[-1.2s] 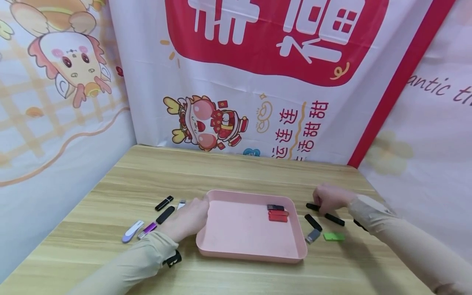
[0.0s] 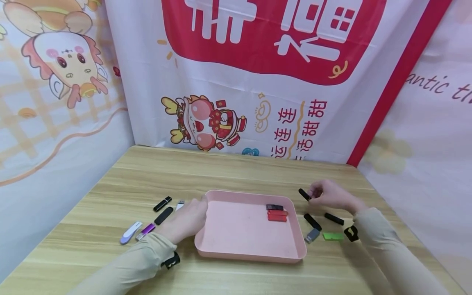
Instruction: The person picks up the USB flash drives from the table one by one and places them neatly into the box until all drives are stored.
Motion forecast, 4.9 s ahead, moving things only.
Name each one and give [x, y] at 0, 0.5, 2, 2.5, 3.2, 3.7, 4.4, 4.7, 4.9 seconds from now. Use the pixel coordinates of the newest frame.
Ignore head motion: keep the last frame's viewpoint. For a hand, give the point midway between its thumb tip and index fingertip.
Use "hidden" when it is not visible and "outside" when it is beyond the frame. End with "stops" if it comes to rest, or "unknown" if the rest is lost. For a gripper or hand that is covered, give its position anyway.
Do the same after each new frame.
black USB flash drive: [305, 194] [293, 199] [278, 220] stops
right hand: [306, 200] [294, 204] [280, 221] [281, 222] [280, 222] [280, 221] [282, 215] [283, 212] [289, 207]

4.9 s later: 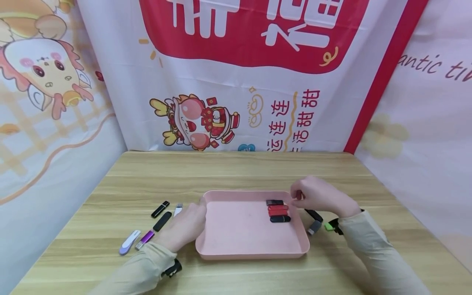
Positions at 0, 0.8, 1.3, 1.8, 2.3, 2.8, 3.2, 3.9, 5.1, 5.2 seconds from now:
black USB flash drive: [335, 209] [335, 209] [335, 209] [335, 209] [335, 209] [335, 209] [335, 208] [336, 210] [291, 197] [287, 202]
right hand: [288, 203] [318, 199] [336, 205] [340, 206] [337, 209] [337, 213] [334, 213] [336, 212] [292, 202] [287, 207]

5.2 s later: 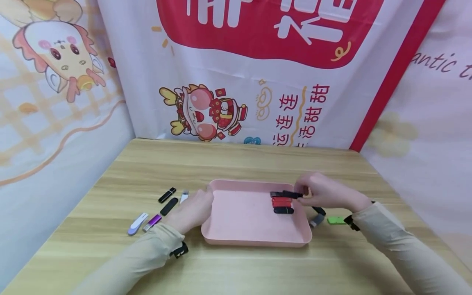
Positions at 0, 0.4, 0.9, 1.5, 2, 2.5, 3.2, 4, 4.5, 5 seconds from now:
black USB flash drive: [293, 194] [288, 211] [285, 215] stops
right hand: [292, 200] [291, 214] [288, 216] [288, 215] [288, 215] [288, 214] [286, 215] [306, 206] [321, 204] [329, 204]

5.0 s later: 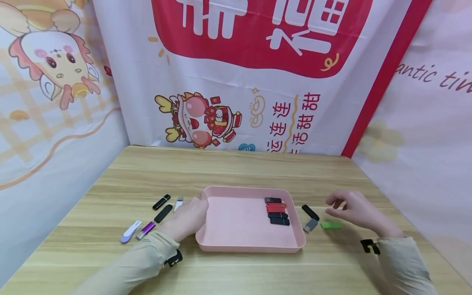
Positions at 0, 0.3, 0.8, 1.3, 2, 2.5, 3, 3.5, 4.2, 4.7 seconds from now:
right hand: [322, 208] [324, 212] [328, 219] [328, 222] [329, 224] stops

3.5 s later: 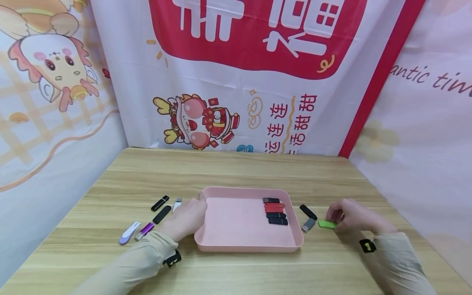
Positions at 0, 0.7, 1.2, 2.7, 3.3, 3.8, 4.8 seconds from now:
green USB flash drive: [328, 225] [328, 225] [328, 224] [325, 217] [317, 212] [311, 213] [283, 219]
right hand: [328, 225] [329, 225] [329, 224] [324, 219] [315, 213] [309, 214] [280, 220]

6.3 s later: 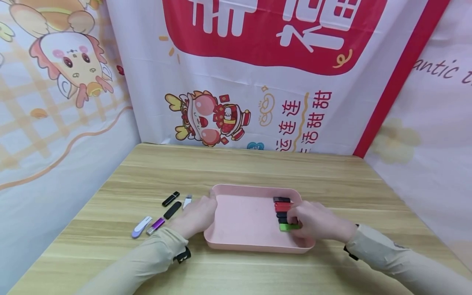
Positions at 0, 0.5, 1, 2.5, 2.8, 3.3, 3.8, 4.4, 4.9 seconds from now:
right hand: [288, 229] [286, 224] [302, 211] [320, 218] [322, 224] [318, 227] stops

